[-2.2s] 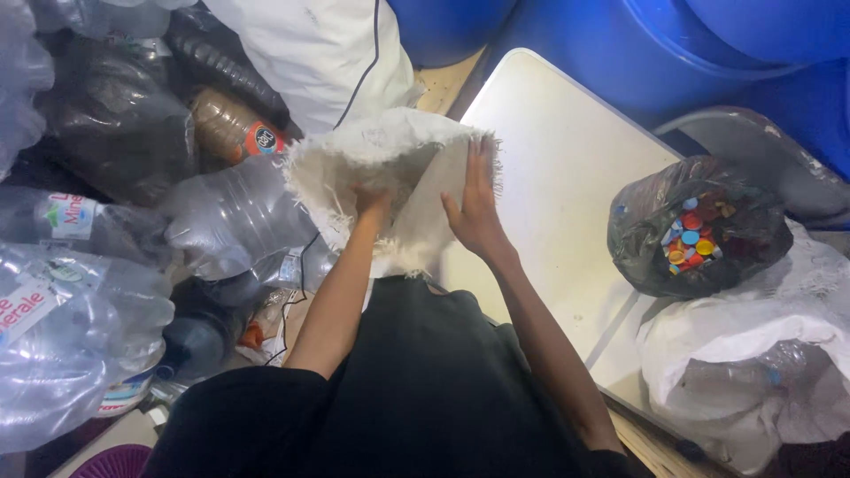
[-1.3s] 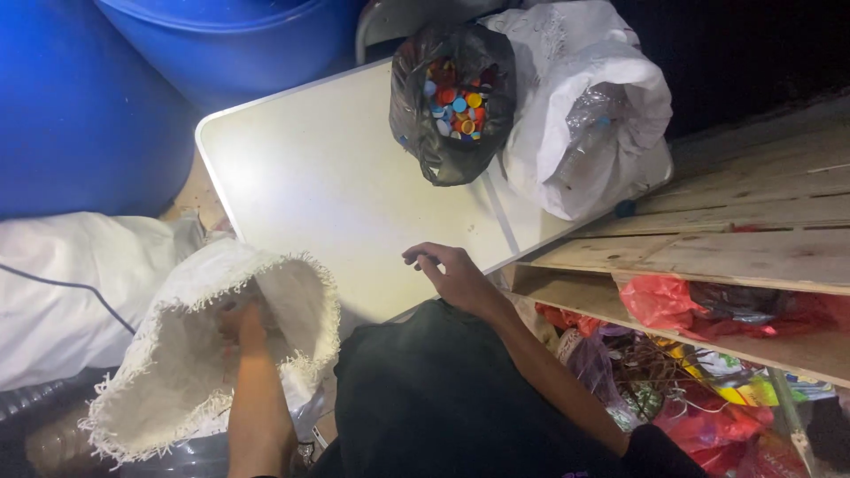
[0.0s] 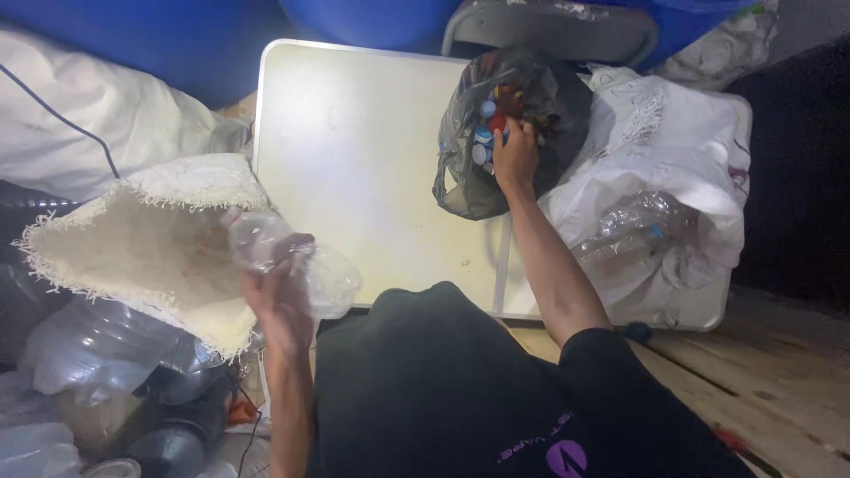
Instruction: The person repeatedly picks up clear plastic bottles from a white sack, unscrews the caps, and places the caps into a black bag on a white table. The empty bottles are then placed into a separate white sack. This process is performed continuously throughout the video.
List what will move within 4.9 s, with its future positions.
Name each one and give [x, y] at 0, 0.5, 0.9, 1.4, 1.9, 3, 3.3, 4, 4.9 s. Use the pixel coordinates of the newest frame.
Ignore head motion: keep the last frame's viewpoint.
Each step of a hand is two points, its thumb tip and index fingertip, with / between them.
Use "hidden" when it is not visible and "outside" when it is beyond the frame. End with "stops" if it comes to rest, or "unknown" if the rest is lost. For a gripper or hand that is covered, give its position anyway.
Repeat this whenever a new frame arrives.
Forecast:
clear plastic bottle: [295, 263] [380, 254] [385, 267] [366, 278] [343, 301] [308, 285] [312, 282] [335, 286] [340, 303]
red bottle cap: hidden [502, 136] [427, 177] [391, 206] [377, 245] [364, 273] [373, 273] hidden [395, 304]
left hand: [278, 263]/[245, 226] [375, 229]/[377, 207] [387, 245]/[388, 216] [373, 255]/[379, 226] [363, 276]/[372, 241] [331, 286]/[350, 253] [327, 293]/[358, 253] [356, 289]/[376, 269] [373, 315]/[375, 298]
right hand: [495, 132]/[506, 117] [498, 142]/[507, 140] [434, 181]/[435, 164] [402, 210]/[397, 191] [388, 266]/[368, 222] [377, 284]/[355, 259] [377, 281]/[380, 271] [396, 272]/[403, 284] [400, 314]/[402, 304]

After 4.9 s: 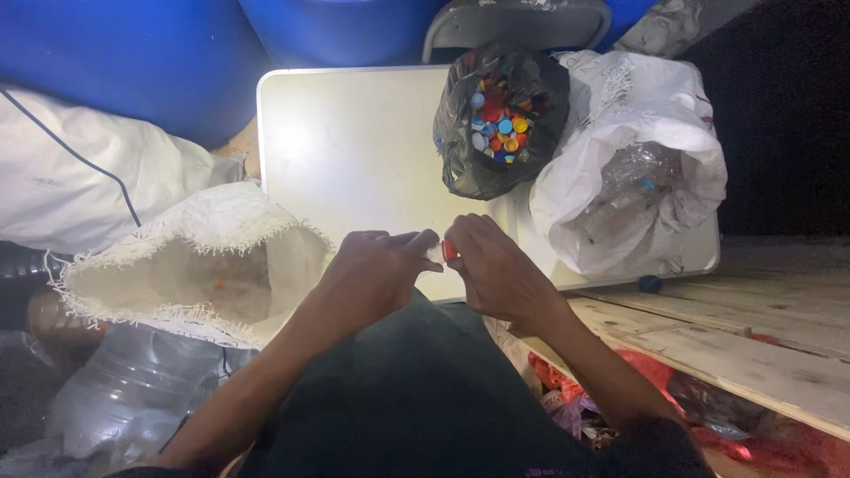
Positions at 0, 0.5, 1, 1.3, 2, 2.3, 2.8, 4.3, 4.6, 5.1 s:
clear plastic bottle: [398, 259] [422, 260] [495, 251] [534, 252] [628, 184] [608, 147] hidden hidden hidden hidden
red bottle cap: [449, 250] [479, 234] [507, 221] [549, 198] hidden hidden hidden hidden hidden hidden
small clear plastic bottle: hidden hidden hidden hidden hidden hidden hidden hidden [231, 304] [268, 263]
left hand: [430, 264]/[429, 249] [421, 268]/[439, 238] [511, 238]/[512, 214] [568, 214]/[562, 196] [584, 181]/[582, 163] [579, 183]/[576, 163] [407, 226]/[409, 215] [257, 316]/[246, 320] [241, 316]/[228, 309] [241, 255]/[268, 233]
right hand: [455, 259]/[456, 248] [461, 248]/[464, 264] [496, 254]/[512, 227] [534, 279]/[539, 261] [618, 196]/[654, 184] [574, 162]/[593, 141] [554, 215]/[573, 192] [268, 318]/[256, 317] [279, 304]/[269, 302] [294, 243]/[290, 213]

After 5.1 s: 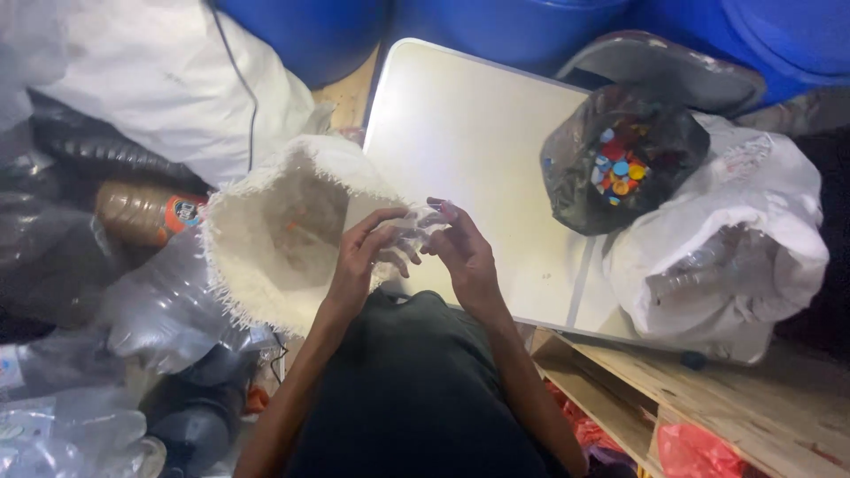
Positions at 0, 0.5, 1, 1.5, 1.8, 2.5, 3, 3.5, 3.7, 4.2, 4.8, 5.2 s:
small clear plastic bottle: [401, 242] [520, 226] [569, 215] [550, 201] [548, 204] [555, 242] [563, 277] [586, 314] [604, 326] [731, 330] [718, 243] [720, 256]
orange-red bottle cap: hidden hidden hidden [654, 186] [660, 187] [619, 234] [621, 280] [611, 311] [634, 329] [753, 374] [738, 290] [731, 251]
left hand: [385, 226]/[407, 212] [537, 234]/[536, 208] [588, 218]/[582, 199] [570, 203]/[563, 183] [566, 207]/[561, 186] [581, 242]/[574, 230] [595, 307]/[592, 258] [592, 339]/[628, 306] [608, 348]/[644, 324] [639, 345]/[666, 293] [546, 294]/[542, 260] [449, 243]/[444, 228]
right hand: [437, 233]/[435, 200] [574, 223]/[567, 205] [628, 192]/[640, 177] [638, 187]/[658, 177] [652, 185]/[660, 180] [611, 246]/[617, 224] [610, 286]/[619, 265] [606, 311]/[599, 300] [636, 321]/[620, 313] [738, 359]/[743, 356] [714, 249]/[739, 237] [614, 286]/[636, 269]

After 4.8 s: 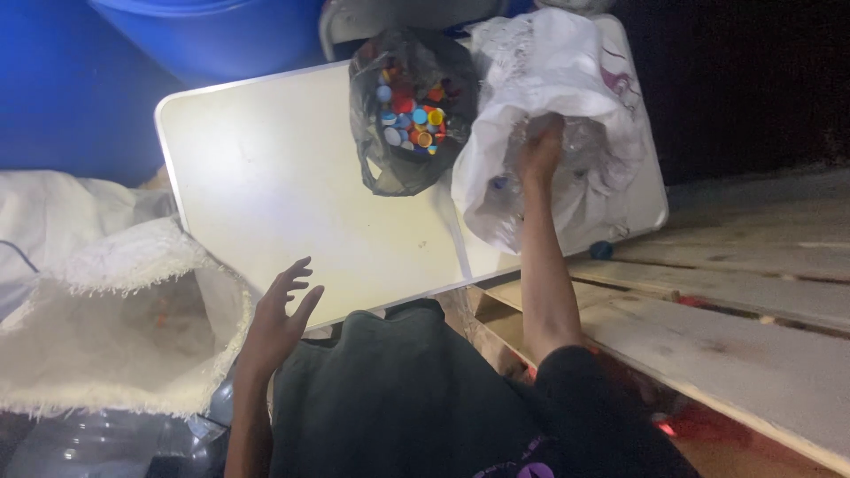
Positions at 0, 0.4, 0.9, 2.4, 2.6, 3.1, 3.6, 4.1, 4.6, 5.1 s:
small clear plastic bottle: [542, 130] [537, 147] stops
orange-red bottle cap: [551, 171] [543, 135] stops
clear plastic bottle: hidden hidden hidden [245, 257] [293, 225] [306, 211] [304, 225] [278, 260] [273, 307] [268, 316]
red bottle cap: hidden hidden hidden hidden hidden [437, 129] [410, 131] [329, 222] [325, 287] [357, 301]
left hand: [323, 292]/[311, 260] [218, 291]/[215, 277] [204, 324]/[172, 351] [266, 274]/[235, 223] [306, 252]/[285, 196] [326, 223]/[304, 177] [325, 223]/[311, 187] [299, 259]/[298, 224] [297, 309]/[309, 275] [304, 312]/[322, 279]
right hand: [537, 139]/[555, 115] [405, 242]/[413, 216] [234, 291]/[218, 297] [244, 280]/[250, 229] [358, 190]/[351, 181] [435, 135]/[441, 126] [409, 141]/[414, 127] [333, 240]/[324, 212] [338, 298]/[319, 274] [359, 288]/[368, 306]

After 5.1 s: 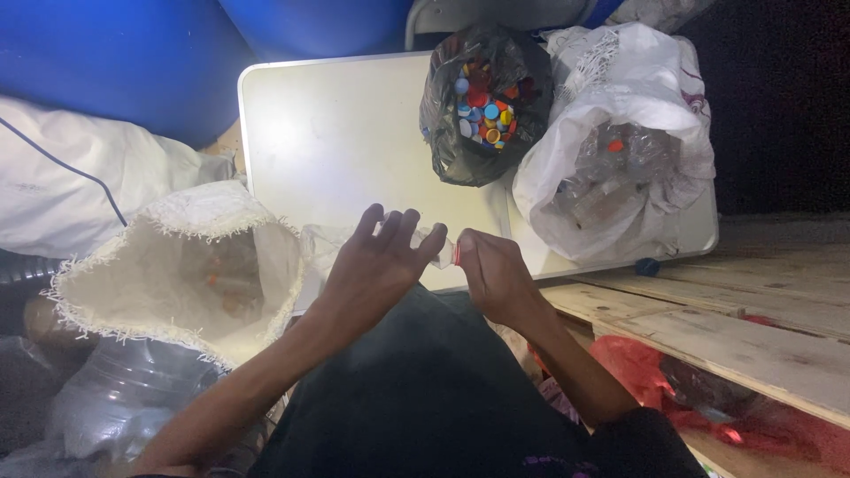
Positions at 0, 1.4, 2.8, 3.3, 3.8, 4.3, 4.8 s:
clear plastic bottle: [376, 252] [657, 182] hidden hidden hidden hidden hidden
red bottle cap: [457, 252] [655, 215] hidden hidden hidden hidden hidden
clear tapered bottle with red neck ring: hidden hidden hidden hidden [246, 283] [156, 307] [320, 206]
left hand: [407, 255]/[433, 224] [569, 146]/[564, 142] [246, 289]/[235, 300] [243, 278]/[222, 291] [243, 278]/[242, 283] [159, 301]/[106, 291] [349, 232]/[313, 197]
right hand: [464, 239]/[464, 260] [645, 203]/[676, 197] [258, 300]/[241, 295] [261, 321]/[250, 316] [244, 318]/[235, 311] [177, 325]/[168, 302] [347, 268]/[347, 234]

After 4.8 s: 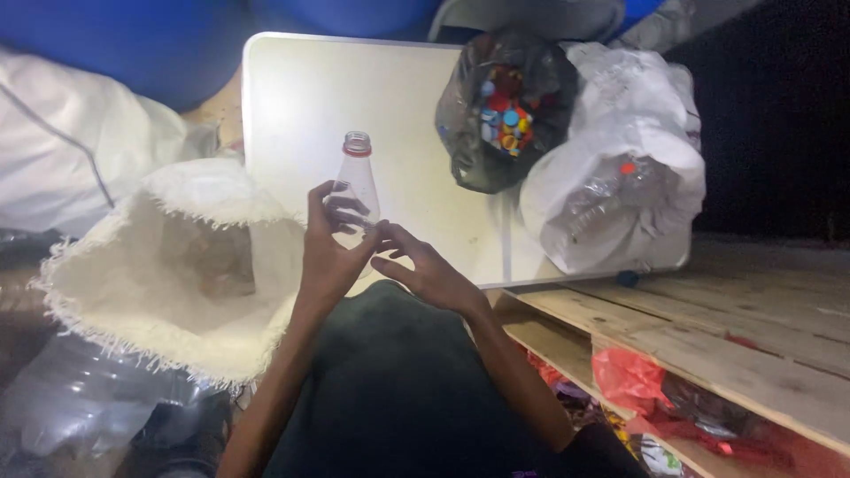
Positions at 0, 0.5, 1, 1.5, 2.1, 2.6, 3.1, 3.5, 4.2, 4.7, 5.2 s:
clear tapered bottle with red neck ring: [355, 197] [426, 195] [434, 179] [429, 194] [413, 197] [411, 201] [407, 227] [403, 216] [434, 238] [429, 218] [401, 195]
tan-orange bottle cap: hidden [522, 134] [524, 123] [501, 177] [497, 203] [497, 201] [486, 217] [486, 226] [502, 236] [506, 226] [507, 185]
left hand: [385, 225]/[348, 186] [446, 212]/[426, 159] [456, 189]/[433, 147] [446, 211]/[449, 159] [433, 211]/[448, 168] [436, 223]/[445, 177] [438, 252]/[444, 208] [441, 244]/[445, 203] [465, 264]/[474, 215] [471, 245]/[479, 199] [428, 191]/[434, 148]
right hand: [378, 261]/[375, 226] [515, 145]/[516, 136] [521, 125]/[526, 106] [507, 190]/[506, 157] [503, 199]/[503, 196] [495, 212]/[505, 193] [508, 223]/[495, 199] [479, 229]/[503, 232] [497, 270]/[492, 211] [505, 257]/[483, 219] [508, 195]/[511, 162]

